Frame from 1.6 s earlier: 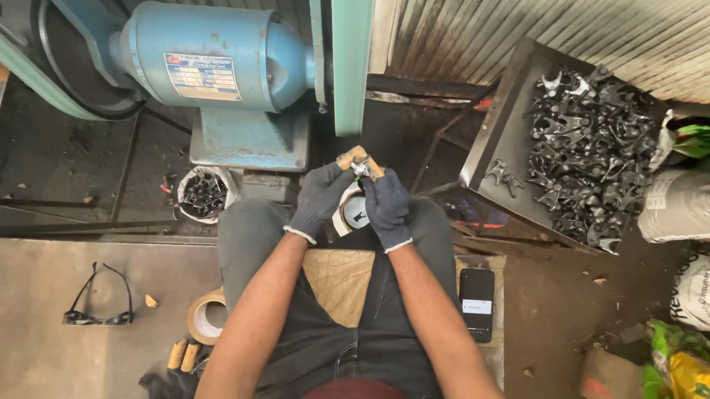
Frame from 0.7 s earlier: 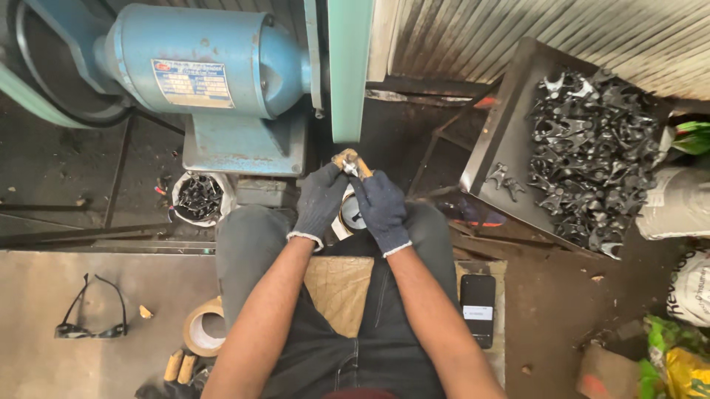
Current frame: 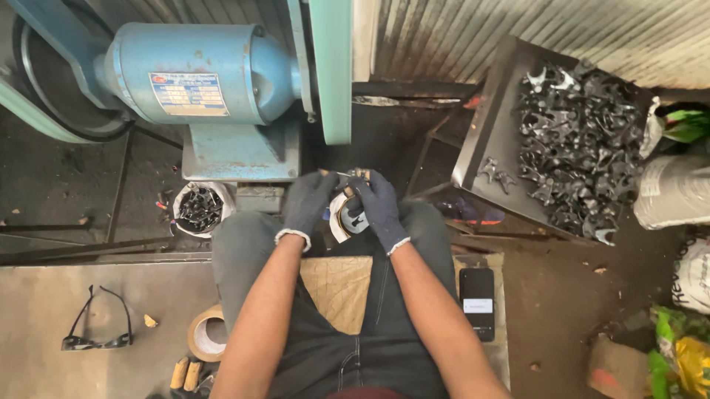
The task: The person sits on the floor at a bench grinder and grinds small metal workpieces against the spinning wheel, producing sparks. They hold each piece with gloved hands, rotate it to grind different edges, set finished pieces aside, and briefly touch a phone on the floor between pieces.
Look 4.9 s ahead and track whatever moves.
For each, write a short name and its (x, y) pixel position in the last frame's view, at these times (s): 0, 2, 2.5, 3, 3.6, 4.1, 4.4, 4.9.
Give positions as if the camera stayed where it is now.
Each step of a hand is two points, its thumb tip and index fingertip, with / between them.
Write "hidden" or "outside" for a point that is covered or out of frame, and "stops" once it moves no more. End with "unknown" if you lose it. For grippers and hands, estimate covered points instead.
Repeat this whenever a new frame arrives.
forked metal workpiece: (346, 175) hidden hidden (348, 167) (353, 169) (347, 152) (349, 169) (354, 164)

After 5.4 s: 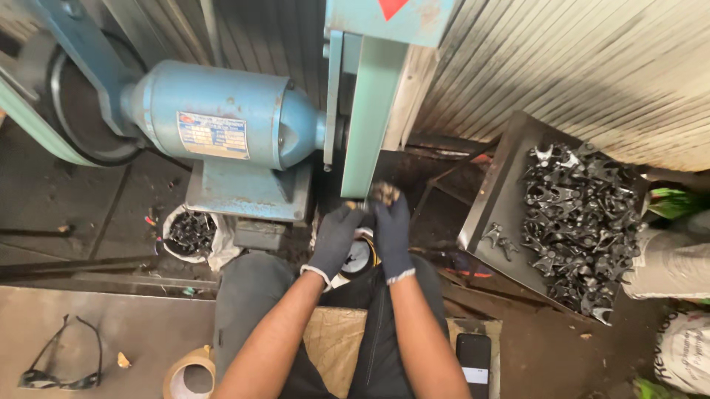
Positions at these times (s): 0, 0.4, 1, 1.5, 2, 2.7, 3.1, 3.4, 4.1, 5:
forked metal workpiece: (494, 234) (494, 234) (433, 234) (373, 234) (341, 207) (388, 226) (348, 204) (373, 210) (375, 232) (350, 211)
left hand: (359, 214)/(364, 216) (354, 229)/(347, 230) (395, 253)/(395, 248) (367, 251)/(361, 223) (331, 210)/(326, 218) (381, 228)/(386, 223) (344, 212)/(342, 209) (366, 213)/(366, 212) (365, 241)/(363, 226) (345, 214)/(345, 224)
right hand: (376, 203)/(378, 190) (416, 221)/(417, 211) (428, 239)/(449, 219) (378, 240)/(374, 233) (346, 216)/(342, 216) (390, 235)/(392, 223) (359, 217)/(355, 210) (379, 219)/(375, 217) (383, 239)/(392, 226) (357, 218)/(356, 223)

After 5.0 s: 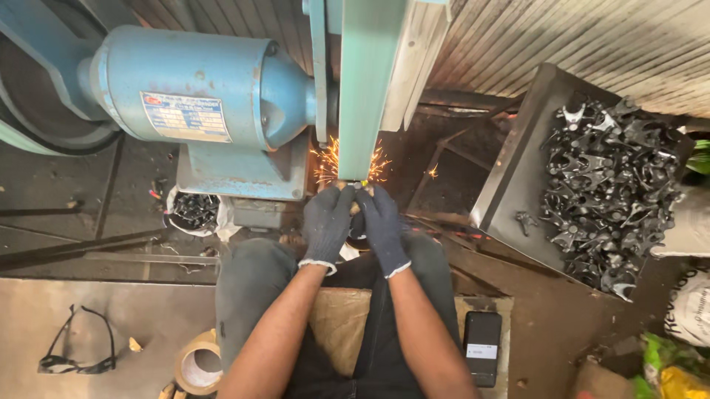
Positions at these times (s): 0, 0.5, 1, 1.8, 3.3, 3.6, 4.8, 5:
forked metal workpiece: (354, 185) (370, 190) (369, 205) (363, 208) (361, 185) (372, 187) (352, 184) (364, 190)
left hand: (348, 190)/(349, 199) (362, 195)/(368, 186) (360, 214)/(361, 196) (358, 214)/(357, 197) (360, 186)/(355, 195) (361, 198)/(360, 187) (344, 190)/(339, 189) (352, 195)/(348, 196)
right hand: (362, 193)/(361, 197) (374, 202)/(378, 200) (366, 215)/(370, 209) (366, 218)/(378, 219) (369, 191)/(366, 193) (373, 199)/(377, 194) (360, 192)/(356, 190) (373, 192)/(367, 191)

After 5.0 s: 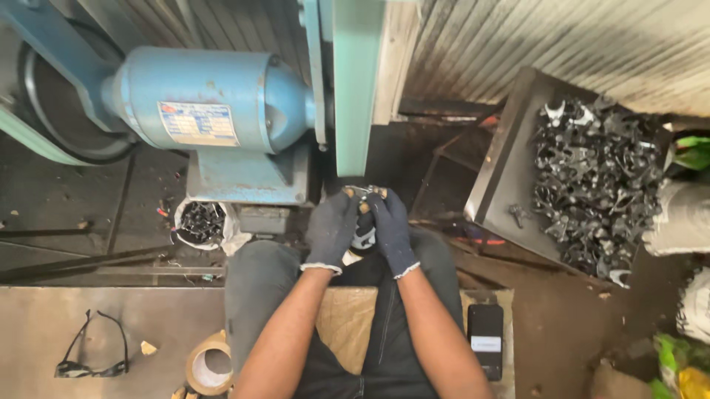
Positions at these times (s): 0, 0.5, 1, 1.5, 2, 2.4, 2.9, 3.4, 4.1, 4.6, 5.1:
forked metal workpiece: (364, 192) (379, 186) (358, 225) (351, 190) (358, 199) (352, 185) (355, 199) (362, 194) (379, 166) hidden hidden
left hand: (352, 196)/(349, 199) (367, 195)/(366, 188) (357, 228)/(360, 223) (339, 200)/(342, 204) (352, 207)/(351, 209) (343, 188)/(344, 193) (349, 196)/(354, 199) (352, 198)/(354, 194) (365, 189)/(372, 187) (362, 236)/(350, 229) (376, 258)/(369, 242)
right hand: (372, 193)/(366, 193) (381, 195)/(385, 181) (352, 240)/(354, 212) (344, 203)/(338, 190) (357, 214)/(352, 191) (349, 194)/(343, 180) (351, 210)/(343, 193) (355, 211)/(352, 187) (376, 163)/(379, 150) (513, 284)/(520, 266) (500, 375)/(515, 351)

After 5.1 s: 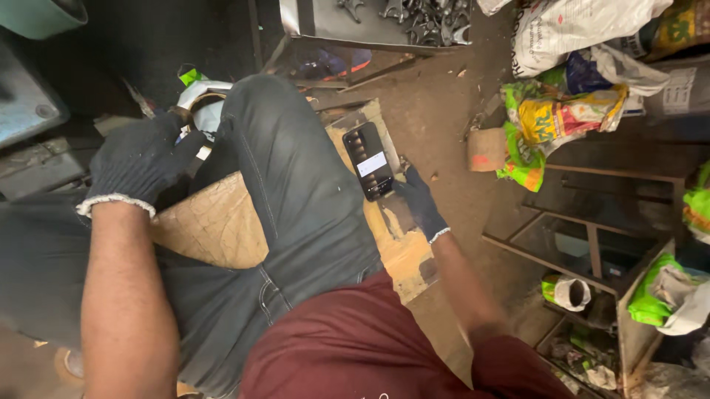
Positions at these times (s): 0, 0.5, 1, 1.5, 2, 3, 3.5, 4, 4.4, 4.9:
forked metal workpiece: (352, 7) (352, 7) (352, 7) (352, 7) (352, 7) (352, 7) (352, 7) (352, 7) outside (277, 43)
left hand: (202, 134)/(186, 121) (205, 136)/(189, 120) (204, 135)/(189, 122) (204, 136)/(190, 118) (204, 137)/(190, 121) (208, 137)/(190, 124) (209, 137)/(192, 123) (207, 139)/(197, 128) (213, 134)/(199, 128) (200, 128)/(199, 118)
right hand: (392, 180)/(397, 154) (391, 179)/(397, 150) (389, 181)/(397, 149) (392, 176)/(393, 148) (382, 167)/(386, 143) (381, 163)/(384, 141) (382, 165)/(386, 142) (391, 126)/(391, 112) outside (204, 131)/(206, 109)

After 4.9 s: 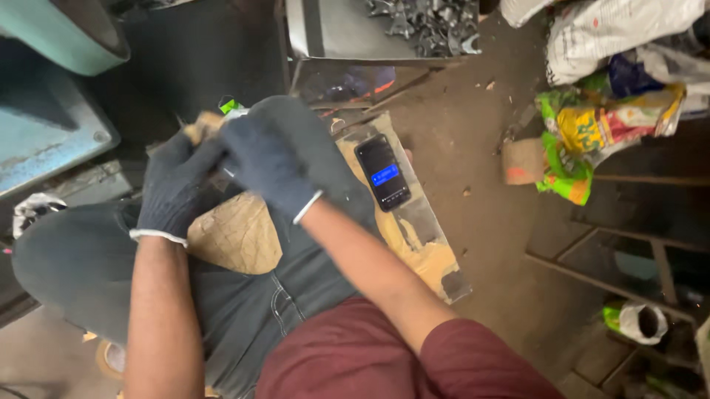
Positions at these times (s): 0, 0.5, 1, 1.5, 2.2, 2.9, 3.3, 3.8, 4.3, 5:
forked metal workpiece: (287, 68) (222, 130) (150, 104) (158, 71) (152, 71) (140, 81) (146, 88) (154, 83) (156, 96) (141, 82)
left hand: (221, 146)/(222, 138) (211, 143)/(200, 118) (142, 108)/(140, 108) (160, 85)/(167, 89) (148, 79)/(157, 86) (139, 93)/(153, 100) (142, 95)/(154, 105) (153, 94)/(148, 85) (153, 112)/(142, 98) (142, 96)/(147, 105)
right hand: (227, 150)/(228, 131) (227, 144)/(227, 138) (159, 100)/(151, 98) (177, 73)/(171, 71) (176, 79)/(165, 73) (167, 89)/(168, 87) (174, 96)/(174, 97) (179, 96)/(191, 96) (180, 100)/(171, 96) (161, 83)/(161, 89)

